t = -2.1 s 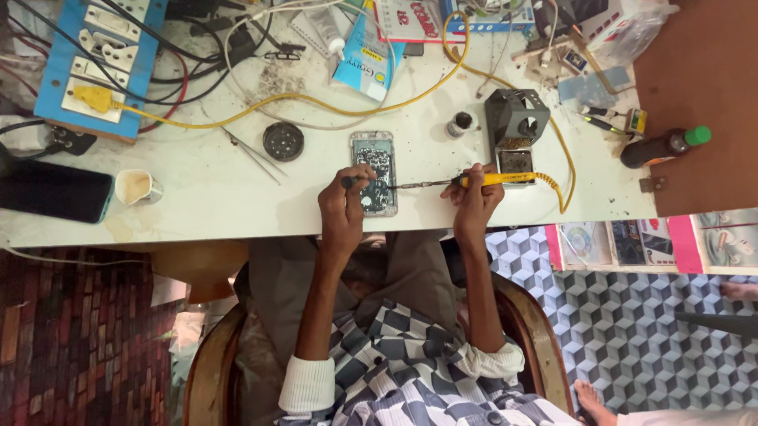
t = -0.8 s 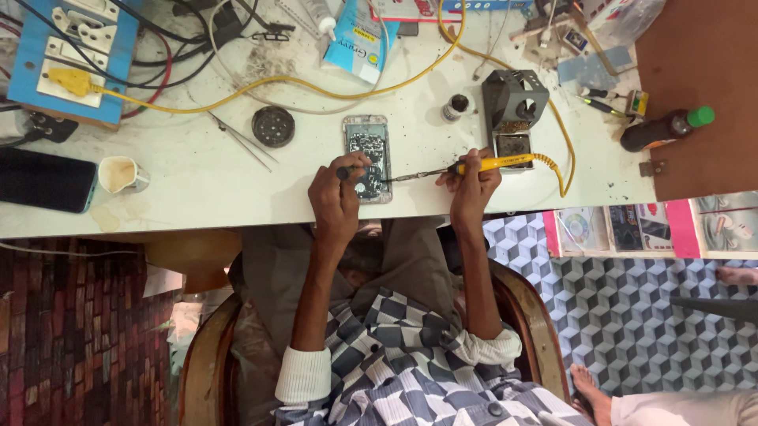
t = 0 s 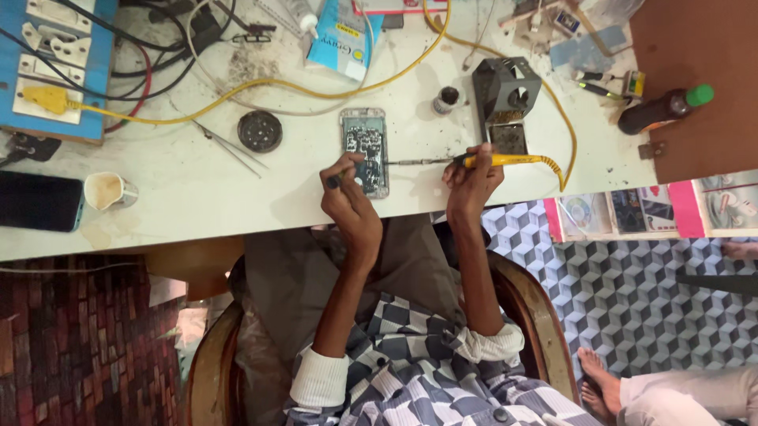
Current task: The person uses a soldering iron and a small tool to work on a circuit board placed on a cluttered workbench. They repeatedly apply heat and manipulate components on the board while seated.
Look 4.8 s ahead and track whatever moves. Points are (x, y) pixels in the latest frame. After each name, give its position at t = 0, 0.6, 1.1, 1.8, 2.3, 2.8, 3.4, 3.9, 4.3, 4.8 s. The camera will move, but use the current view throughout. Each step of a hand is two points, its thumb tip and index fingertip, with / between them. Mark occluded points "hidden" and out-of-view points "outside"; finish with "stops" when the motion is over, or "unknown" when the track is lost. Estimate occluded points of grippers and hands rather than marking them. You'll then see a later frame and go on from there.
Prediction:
small black and green screwdriver: (340, 178) (342, 176) (328, 151) (326, 156) (321, 114) (352, 81) (331, 107) (311, 129) (291, 145) (304, 138)
left hand: (345, 173)/(353, 164) (347, 174)/(354, 160) (334, 147)/(343, 145) (334, 149)/(345, 149) (322, 111)/(333, 107) (352, 74)/(366, 76) (334, 105)/(345, 110) (306, 125)/(323, 125) (281, 140)/(297, 137) (298, 132)/(314, 130)
right hand: (489, 145)/(470, 155) (490, 145)/(470, 155) (496, 147)/(474, 156) (485, 143)/(471, 154) (491, 147)/(474, 156) (496, 148)/(476, 157) (489, 147)/(473, 157) (472, 144)/(459, 155) (479, 144)/(462, 155) (471, 145)/(458, 154)

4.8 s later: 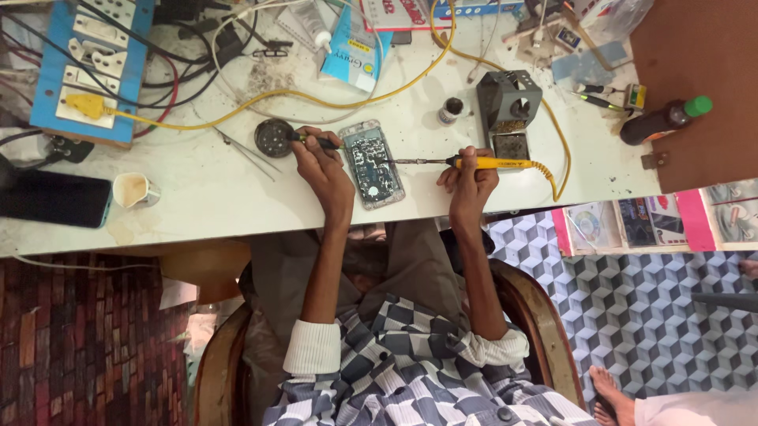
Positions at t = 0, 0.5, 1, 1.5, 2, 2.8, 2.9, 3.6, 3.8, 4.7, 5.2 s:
small black and green screwdriver: (313, 141) (315, 154) (320, 155) (347, 150) (349, 153) (353, 150) (350, 152) (349, 153) (348, 153) stops
left hand: (308, 134)/(323, 134) (310, 150)/(326, 151) (316, 150)/(329, 149) (352, 146)/(358, 143) (361, 151)/(338, 122) (360, 154)/(347, 130) (355, 152)/(343, 129) (351, 159)/(339, 129) (354, 158)/(339, 131) (351, 160)/(337, 132) (348, 161)/(334, 135)
right hand: (473, 149)/(461, 158) (469, 150)/(459, 158) (468, 149)/(459, 159) (472, 149)/(463, 157) (471, 147)/(462, 158) (488, 148)/(472, 156) (488, 150)/(470, 158) (486, 147)/(468, 157) (488, 148)/(472, 156) (487, 151)/(473, 163) (490, 154)/(478, 168)

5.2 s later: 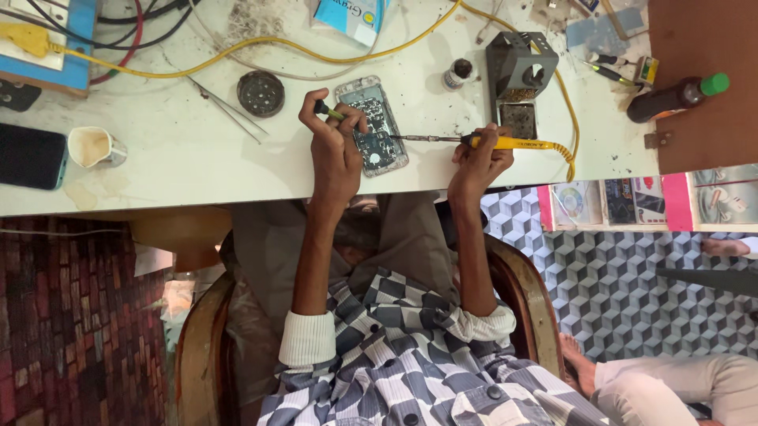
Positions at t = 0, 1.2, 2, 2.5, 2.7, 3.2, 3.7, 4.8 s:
left hand: (343, 125)/(329, 93) (347, 126)/(330, 95) (344, 124)/(327, 95) (344, 125)/(325, 93) (355, 117)/(336, 93) (353, 109)/(338, 84) (341, 105)/(326, 83) (339, 106)/(321, 85)
right hand: (494, 125)/(480, 139) (492, 118)/(473, 129) (492, 123)/(480, 139) (500, 125)/(485, 139) (497, 122)/(476, 132) (496, 119)/(472, 130) stops

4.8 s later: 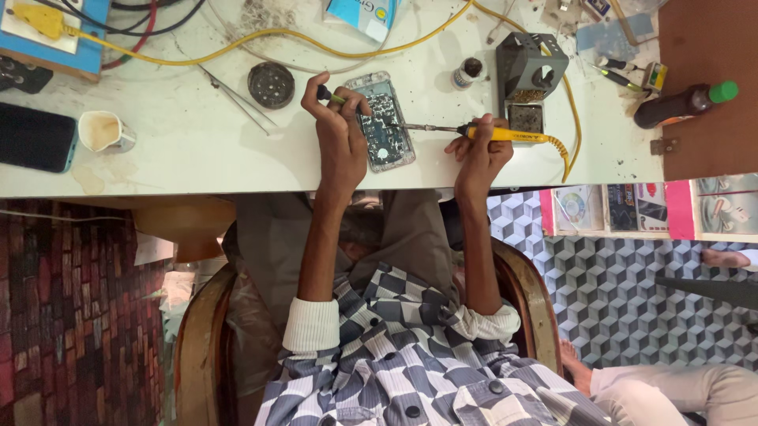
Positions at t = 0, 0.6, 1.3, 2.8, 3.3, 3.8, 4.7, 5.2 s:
yellow soldering iron: (476, 133) (476, 130) (474, 132) (489, 120) (481, 126) (481, 124) (483, 130) (484, 133)
small black and green screwdriver: (339, 99) (336, 96) (338, 97) (354, 103) (348, 104) stops
left hand: (349, 97)/(333, 75) (348, 95)/(329, 71) (347, 97)/(332, 73) (360, 115)/(346, 79) (354, 114)/(337, 79) stops
right hand: (490, 117)/(474, 128) (488, 113)/(471, 125) (482, 117)/(470, 125) (507, 106)/(487, 118) (500, 112)/(480, 123) (495, 109)/(478, 118) (498, 114)/(484, 128) (504, 115)/(486, 132)

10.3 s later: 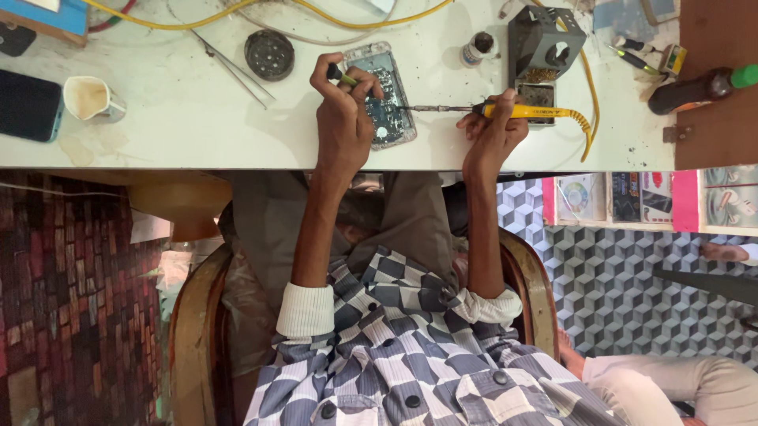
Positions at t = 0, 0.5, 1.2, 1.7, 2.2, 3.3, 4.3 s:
small black and green screwdriver: (348, 79) (348, 81) (347, 81) (347, 81) (348, 79) (347, 80) (326, 91)
left hand: (353, 94)/(339, 57) (354, 92)/(338, 57) (354, 90)/(339, 57) (355, 88)/(340, 57) (353, 93)/(339, 57) (353, 88)/(338, 58) (342, 94)/(319, 67)

